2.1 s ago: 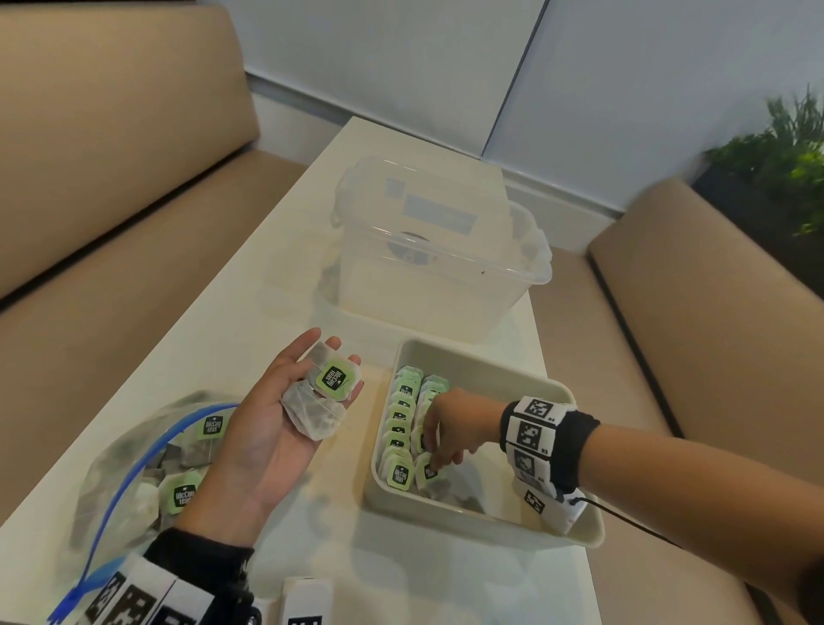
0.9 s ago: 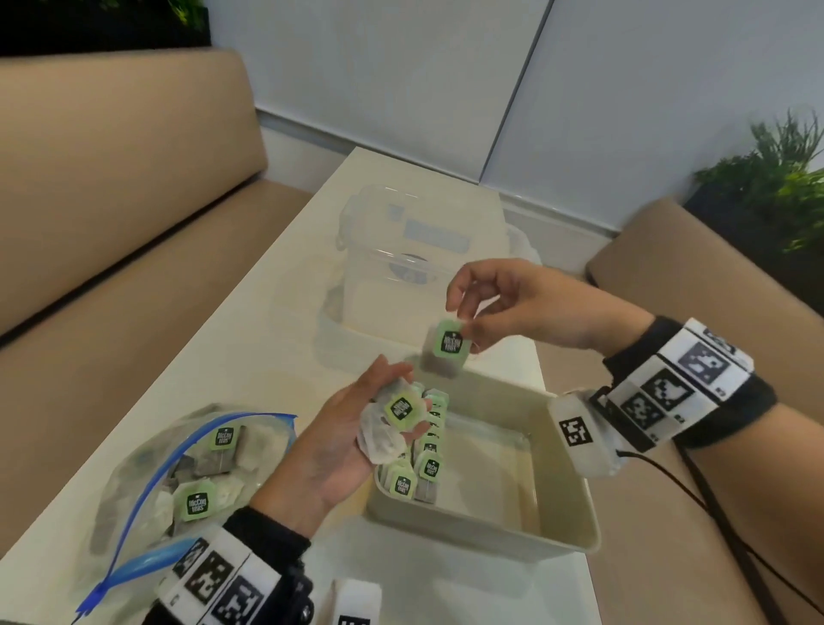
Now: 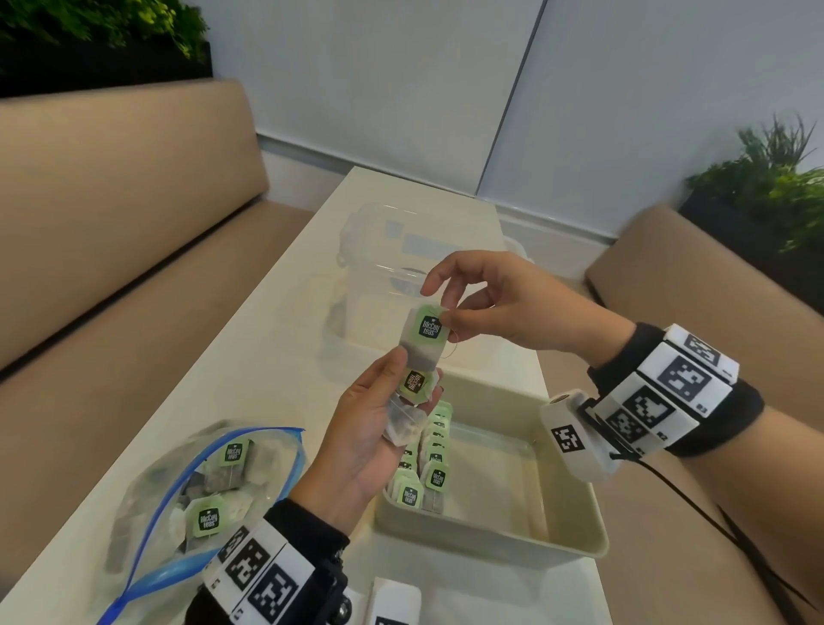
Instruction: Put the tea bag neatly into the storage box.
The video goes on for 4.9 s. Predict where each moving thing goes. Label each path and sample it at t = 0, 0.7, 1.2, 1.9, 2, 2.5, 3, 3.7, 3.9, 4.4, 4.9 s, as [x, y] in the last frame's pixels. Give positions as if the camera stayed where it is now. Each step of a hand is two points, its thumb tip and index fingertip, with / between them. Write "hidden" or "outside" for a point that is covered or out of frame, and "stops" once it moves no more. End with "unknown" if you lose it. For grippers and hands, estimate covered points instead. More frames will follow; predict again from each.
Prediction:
green-tagged tea bag: [425, 336] [460, 474] [436, 492] [429, 481] stops
green-tagged tea bag: [415, 383] [357, 382] [345, 390] [368, 382] [375, 377] [461, 483] [439, 506] [442, 508] [440, 508] [434, 502] [434, 502]
green-tagged tea bag: [403, 420] [344, 417] [331, 426] [354, 418] [352, 422] [330, 421] [326, 421] [325, 420] [325, 423] [352, 411] [390, 360]
left hand: [401, 357]/[418, 346] [339, 363]/[352, 341] [320, 373]/[341, 351] [351, 376]/[357, 348] [349, 377]/[354, 352] [329, 367]/[335, 350] [315, 373]/[332, 348] [316, 372]/[331, 348] [320, 372]/[333, 348] [340, 376]/[351, 354] [385, 382]/[380, 367]
right hand: [442, 317]/[427, 295] [467, 467]/[461, 460] [447, 481]/[444, 477] [372, 391]/[390, 387] [386, 379]/[395, 375] [461, 477]/[456, 463] [444, 501]/[439, 488] [485, 503]/[460, 519] [478, 503]/[455, 510] [384, 437]/[359, 393] [396, 346]/[398, 337]

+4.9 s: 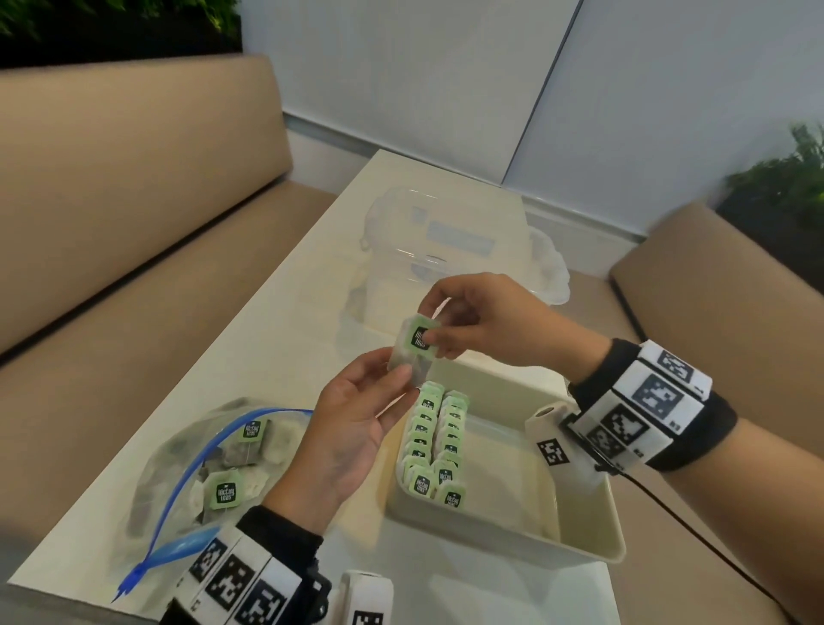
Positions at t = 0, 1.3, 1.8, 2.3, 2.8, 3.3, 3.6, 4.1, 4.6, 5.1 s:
green-tagged tea bag: [415, 348] [456, 498] stops
clear bag with blue zipper: [212, 483] [212, 483] [212, 483] [212, 483] [223, 478] [226, 468] [233, 477] [220, 496] [240, 463] [221, 493]
bunch of tea bags: hidden hidden hidden hidden hidden hidden hidden [228, 452] [223, 439] [245, 433]
left hand: [408, 370]/[402, 354] [346, 363]/[357, 348] [351, 365]/[362, 349] [299, 334]/[304, 318] [189, 507]/[187, 416] [153, 490]/[183, 407] [181, 476]/[199, 404] [145, 484]/[228, 459] [178, 466]/[210, 385] [183, 468]/[223, 378]
right hand: [420, 334]/[423, 325] [464, 491]/[451, 485] [461, 492]/[455, 479] [438, 402]/[429, 405] [237, 464]/[215, 463] [212, 467]/[228, 441] [217, 465]/[237, 441] [220, 472]/[221, 453] [212, 441]/[218, 433] [256, 432]/[230, 413]

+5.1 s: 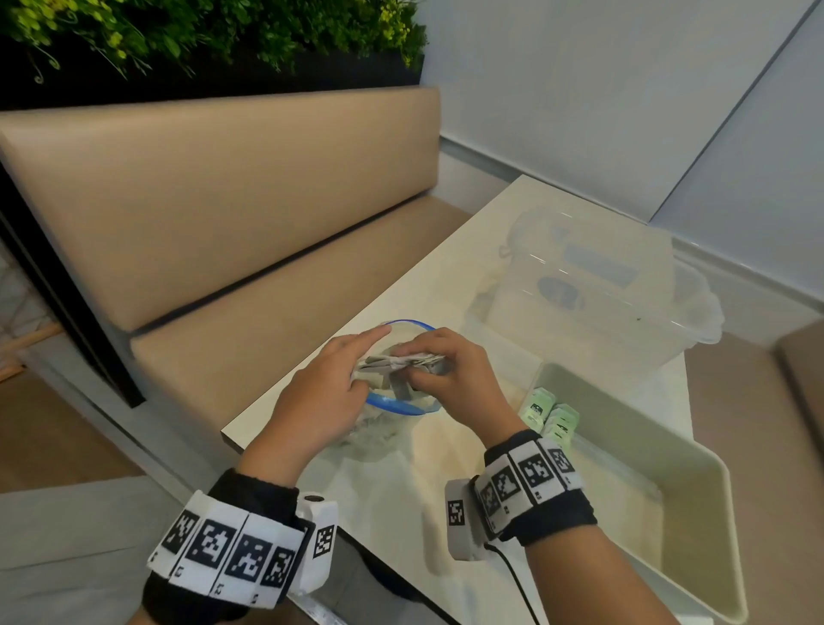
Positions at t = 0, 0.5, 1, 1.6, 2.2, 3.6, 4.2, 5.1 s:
clear bag with blue zipper: [384, 402] [405, 415] [448, 385] stops
bunch of tea bags: [399, 370] [460, 341] [523, 314] [558, 362] [544, 364] [532, 373] [493, 368] [478, 363]
green-tagged tea bag: hidden hidden hidden hidden hidden [632, 299] [668, 372] [596, 442]
left hand: [353, 382]/[394, 323] [391, 392]/[377, 311] [481, 276]/[462, 273] [542, 331]/[571, 338] [531, 331]/[562, 334] [523, 346]/[534, 324] [491, 348]/[495, 319] [477, 340]/[478, 310]
right hand: [405, 373]/[393, 350] [467, 342]/[458, 325] [530, 314]/[526, 297] [556, 375]/[550, 329] [576, 344]/[565, 310] [626, 358]/[635, 293] [670, 376]/[646, 360] [633, 449]/[602, 446]

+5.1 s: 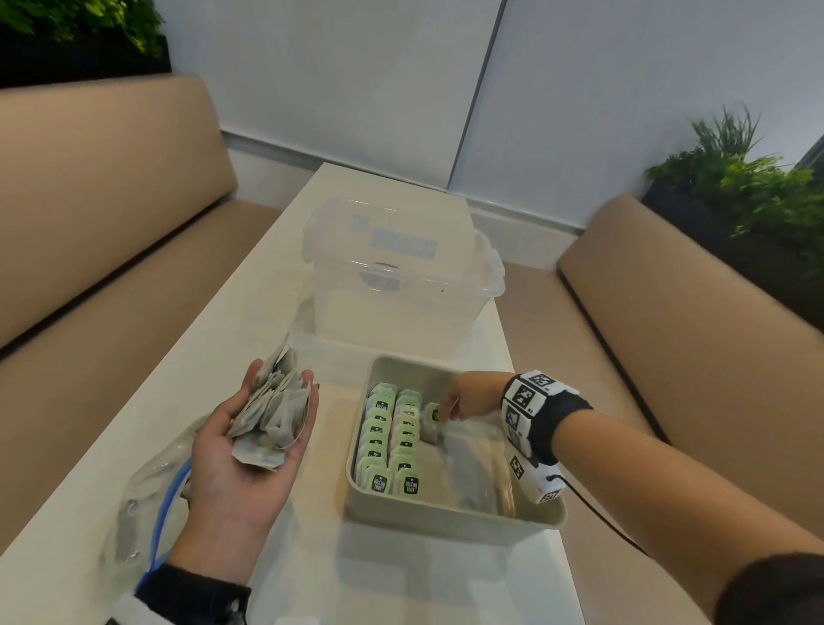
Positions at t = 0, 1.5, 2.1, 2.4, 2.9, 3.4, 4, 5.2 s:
bunch of tea bags: [272, 410] [342, 439] [314, 424] [318, 424] [315, 421] [305, 419] [346, 437] [294, 429]
green-tagged tea bag: hidden [360, 341] [446, 365] [446, 361] [452, 420] [429, 420] stops
left hand: [252, 393]/[263, 344] [334, 402]/[351, 371] [308, 414]/[326, 360] [312, 416]/[328, 359] [307, 408]/[325, 357] [296, 390]/[319, 358] [344, 394]/[376, 387] [294, 407]/[317, 376]
right hand: [465, 410]/[443, 416] [376, 328]/[362, 313] [439, 362]/[436, 359] [448, 364]/[441, 354] [464, 395]/[452, 408] [457, 405]/[439, 412] [357, 394]/[335, 397] outside

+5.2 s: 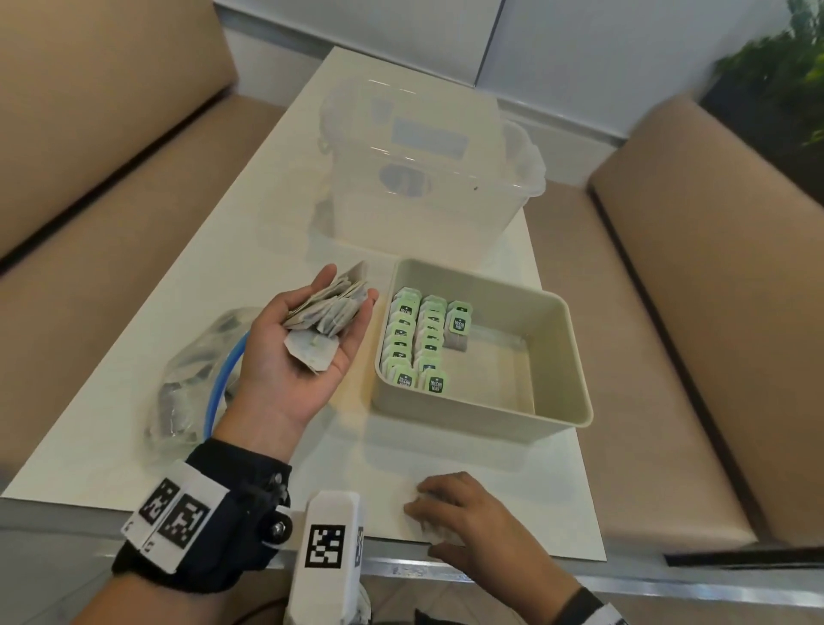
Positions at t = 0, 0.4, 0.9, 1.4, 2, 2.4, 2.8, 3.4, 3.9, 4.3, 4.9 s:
bunch of tea bags: [326, 316] [338, 320] [370, 333] [366, 343] [375, 326] [353, 318] [357, 315] [337, 313] [334, 311] [347, 306] [367, 336]
green-tagged tea bag: [435, 528] [447, 506] [473, 387] [388, 327] [394, 275] [460, 220] [476, 223] [485, 296] [456, 338] [458, 331] [459, 330]
left hand: [326, 292]/[347, 264] [340, 299]/[362, 270] [366, 302]/[386, 282] [373, 297]/[386, 289] [373, 287]/[388, 272] [351, 285]/[369, 267] [352, 283]/[372, 265] [334, 283]/[353, 263] [336, 279]/[351, 267] [349, 274]/[365, 261] [340, 277]/[390, 283]
right hand: [431, 565]/[405, 515] [448, 506]/[433, 503] [463, 381]/[456, 376] [370, 342]/[366, 312] [398, 261]/[403, 257] [460, 206]/[445, 201] [455, 270]/[455, 218] [496, 293]/[488, 283] [479, 319]/[458, 331] [476, 320]/[458, 317] [361, 310]/[343, 304]

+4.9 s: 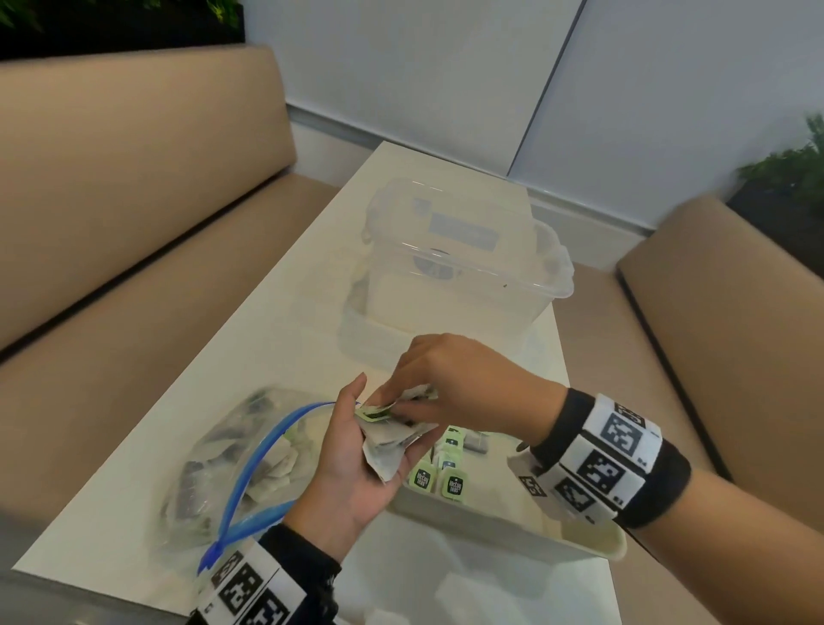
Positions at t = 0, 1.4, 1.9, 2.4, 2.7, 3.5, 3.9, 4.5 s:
bunch of tea bags: [390, 436] [390, 422] [381, 418] [370, 414] [376, 418] [400, 442] [400, 435] [395, 432]
green-tagged tea bag: [386, 408] [533, 387] [509, 407] [478, 441] stops
green-tagged tea bag: hidden [417, 393] [409, 390] [395, 384] [402, 387] [436, 392] [528, 341] [526, 350]
left hand: [370, 373]/[417, 383] [384, 388]/[416, 370] [375, 382]/[408, 369] [359, 377]/[396, 364] [370, 368]/[403, 366] [391, 389]/[431, 381] [392, 385]/[433, 379] [387, 383]/[429, 376]
right hand: [387, 412]/[370, 403] [525, 389]/[513, 392] [526, 402]/[499, 392] [488, 433]/[483, 413] [481, 419]/[489, 405] [442, 383]/[437, 375] [527, 344]/[533, 329] [546, 331]/[543, 326]

